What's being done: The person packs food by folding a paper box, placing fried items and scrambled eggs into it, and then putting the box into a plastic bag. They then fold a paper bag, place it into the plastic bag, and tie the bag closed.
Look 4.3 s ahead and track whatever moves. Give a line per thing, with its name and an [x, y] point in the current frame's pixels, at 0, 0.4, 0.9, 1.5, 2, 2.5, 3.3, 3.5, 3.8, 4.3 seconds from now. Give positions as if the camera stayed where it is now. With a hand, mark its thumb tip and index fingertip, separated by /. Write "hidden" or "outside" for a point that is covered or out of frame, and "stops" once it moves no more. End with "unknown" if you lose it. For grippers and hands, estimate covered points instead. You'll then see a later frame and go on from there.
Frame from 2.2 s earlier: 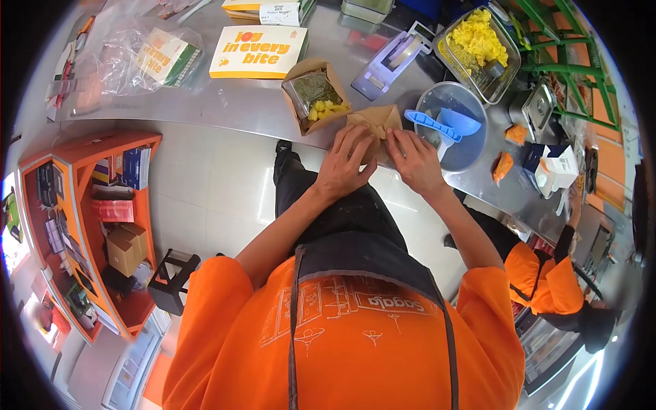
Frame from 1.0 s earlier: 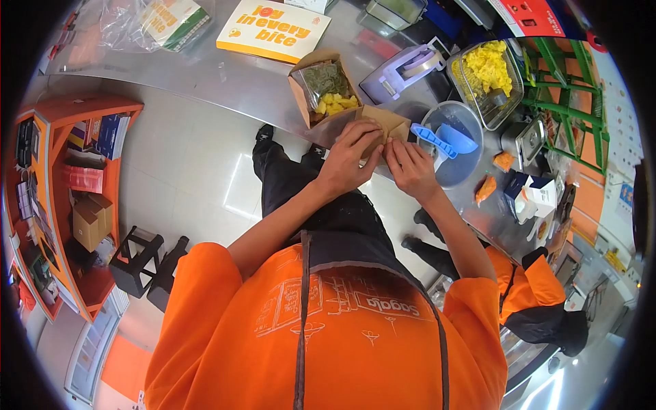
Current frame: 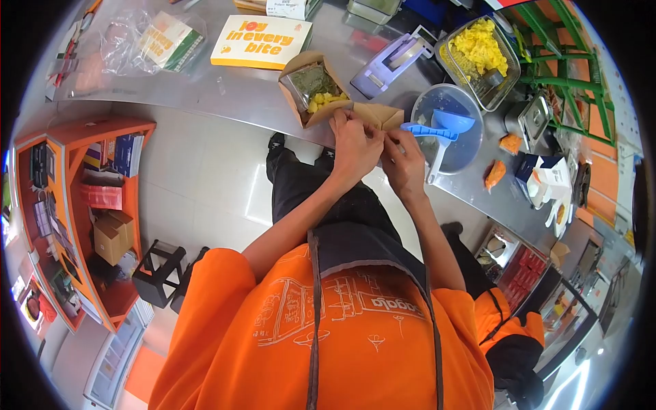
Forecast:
brown kraft paper food box: [378, 121] [378, 122] [378, 120] [382, 120] [382, 122] [386, 133] stops
brown kraft paper food box: [314, 89] [314, 89] [314, 89] [314, 89] [314, 89] [314, 89] [321, 101] [324, 98] [328, 100] [316, 99]
left hand: [380, 134]/[373, 135] [377, 135]/[372, 134] [376, 131]/[371, 130] [377, 132]/[371, 127] [381, 132]/[376, 122] [339, 128]/[336, 109] [308, 113]/[321, 77] [312, 111]/[329, 77] [313, 114]/[329, 87] [321, 108]/[328, 87]
right hand: [382, 149]/[382, 133] [385, 134]/[387, 132] [385, 129]/[389, 131] [388, 132]/[389, 134] [390, 133]/[394, 135] [386, 91]/[390, 83] [323, 119]/[327, 72] [326, 106]/[334, 71] [346, 97]/[353, 77] [321, 124]/[331, 86]

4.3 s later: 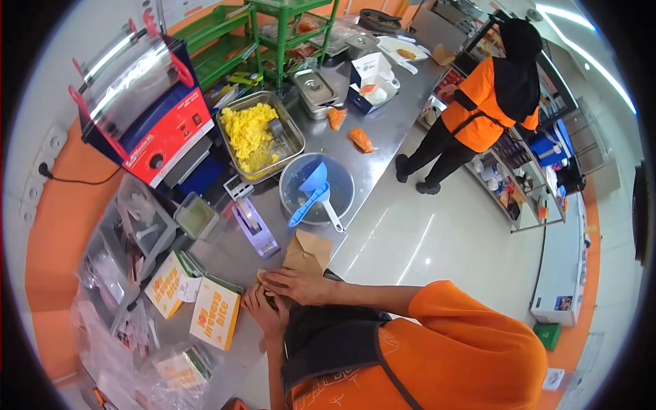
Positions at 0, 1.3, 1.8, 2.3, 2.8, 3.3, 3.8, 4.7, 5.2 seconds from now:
left hand: [278, 294]/[264, 285] [272, 309]/[266, 299] [273, 308]/[266, 301] [274, 311]/[264, 301] [280, 310]/[265, 299] [277, 309]/[263, 302] [274, 306]/[261, 299] stops
right hand: [290, 296]/[264, 284] [287, 307]/[276, 299] [286, 303]/[277, 297] [283, 308]/[276, 302] [286, 307]/[286, 302] [286, 302]/[278, 298] [284, 301]/[273, 297] [278, 297]/[270, 288] [278, 299]/[268, 282]

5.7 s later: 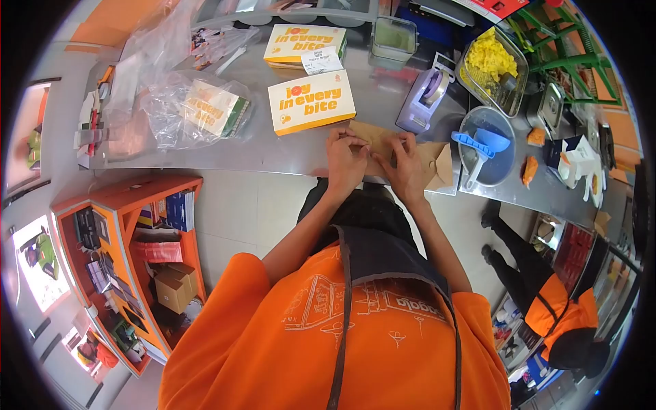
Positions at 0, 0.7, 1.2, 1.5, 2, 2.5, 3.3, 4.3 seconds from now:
left hand: [365, 148]/[365, 142] [362, 149]/[361, 146] [363, 146]/[360, 142] [369, 153]/[369, 136] [407, 126]/[417, 111] [404, 124]/[416, 113] [422, 167]/[439, 167] [415, 161]/[433, 152]
right hand: [377, 156]/[384, 142] [370, 148]/[374, 149] [373, 145]/[377, 147] [431, 118]/[435, 117] [422, 113]/[419, 119] [413, 129]/[423, 135] [439, 168]/[451, 172] [430, 170]/[436, 166]

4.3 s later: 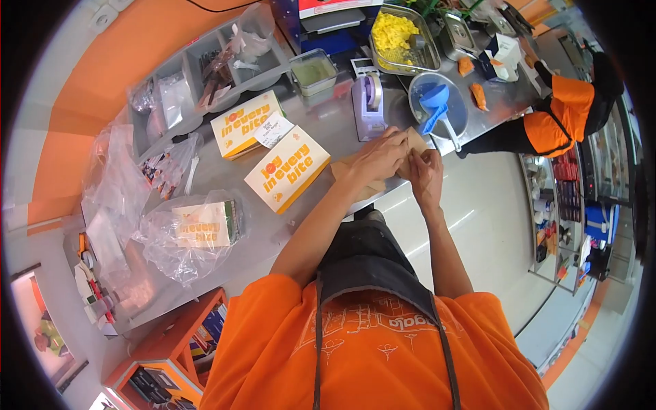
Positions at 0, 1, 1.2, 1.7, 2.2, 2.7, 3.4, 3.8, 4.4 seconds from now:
brown kraft paper food box: [412, 152] [386, 170] [386, 170] [386, 170] [386, 170] [409, 170] [411, 227] [69, 326] [105, 323]
clear plastic bag with printed box: [192, 232] [192, 232] [192, 232] [192, 232] [192, 232] [192, 232] [193, 230] [203, 234] [158, 262]
left hand: [397, 160]/[405, 143] [360, 133]/[358, 119] [358, 179]/[347, 162] [358, 183]/[351, 176] [351, 181]/[335, 170] [361, 172]/[330, 166] [186, 263]/[170, 246] [174, 280]/[168, 273] [156, 297]/[154, 288]
right hand: [412, 159]/[414, 152] [379, 139]/[383, 138] [378, 148]/[376, 146] [363, 173]/[344, 148] [359, 172]/[352, 144] [408, 181]/[434, 157] [409, 220]/[443, 199] [123, 308]/[107, 253] [184, 332]/[154, 284]

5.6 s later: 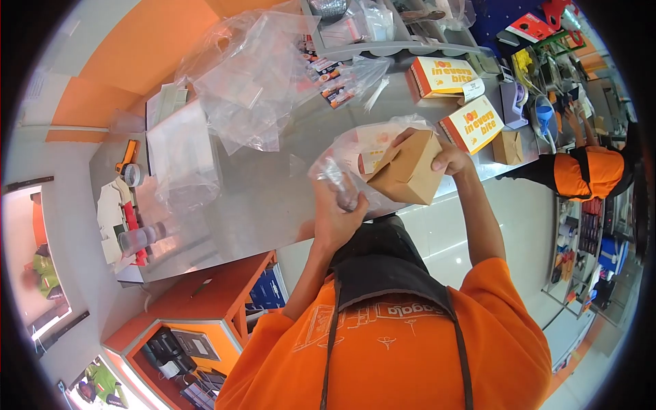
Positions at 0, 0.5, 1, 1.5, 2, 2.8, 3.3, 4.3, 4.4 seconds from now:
brown kraft paper food box: [408, 167] [396, 142] [407, 138] [403, 136] [397, 137] [386, 141] [426, 158] stops
brown kraft paper food box: [507, 147] [507, 147] [508, 147] [510, 157] [404, 135] [441, 127] [447, 141] stops
clear plastic bag with printed box: [364, 169] [388, 162] [410, 142] [411, 142] [392, 157] [411, 141] [433, 146] [422, 135] [424, 129]
left hand: [361, 195]/[325, 155] [413, 217]/[426, 175] [393, 176]/[378, 157] [417, 148]/[405, 123] [387, 162]/[373, 139] [396, 151]/[391, 132] [396, 150]/[389, 139] [443, 106]/[413, 64] [450, 111]/[430, 69]
right hand: [436, 171]/[396, 143] [413, 166]/[416, 128] [498, 160]/[517, 136] [510, 164]/[527, 147] [431, 148]/[402, 106] [433, 139]/[437, 102] [449, 145]/[450, 120] [520, 124]/[514, 61] [453, 142]/[464, 88]

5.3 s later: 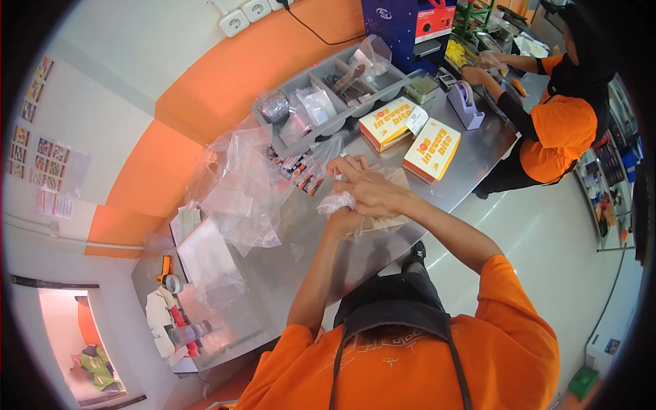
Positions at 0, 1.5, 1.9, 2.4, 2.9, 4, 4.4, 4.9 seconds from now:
brown kraft paper food box: [390, 193] [320, 204] stops
clear plastic bag with printed box: [367, 200] [323, 221] [319, 218] [321, 224] [320, 228] [320, 230] [319, 224] [316, 230]
thin white zip tie: hidden hidden [341, 166] [314, 178] [309, 203] [314, 213] [311, 233] [312, 223]
left hand: [377, 207]/[365, 186] [315, 213]/[308, 206] [321, 211]/[317, 206] [328, 227]/[318, 215] [322, 221]/[316, 215] [311, 223]/[306, 216] [309, 208]/[305, 219] [306, 212]/[307, 221]
right hand: [354, 202]/[344, 192] [357, 179]/[359, 175] [339, 155]/[343, 157] [329, 170]/[321, 166] [322, 196]/[314, 193] [318, 211]/[314, 202] [318, 247]/[309, 239] [315, 223]/[315, 220]

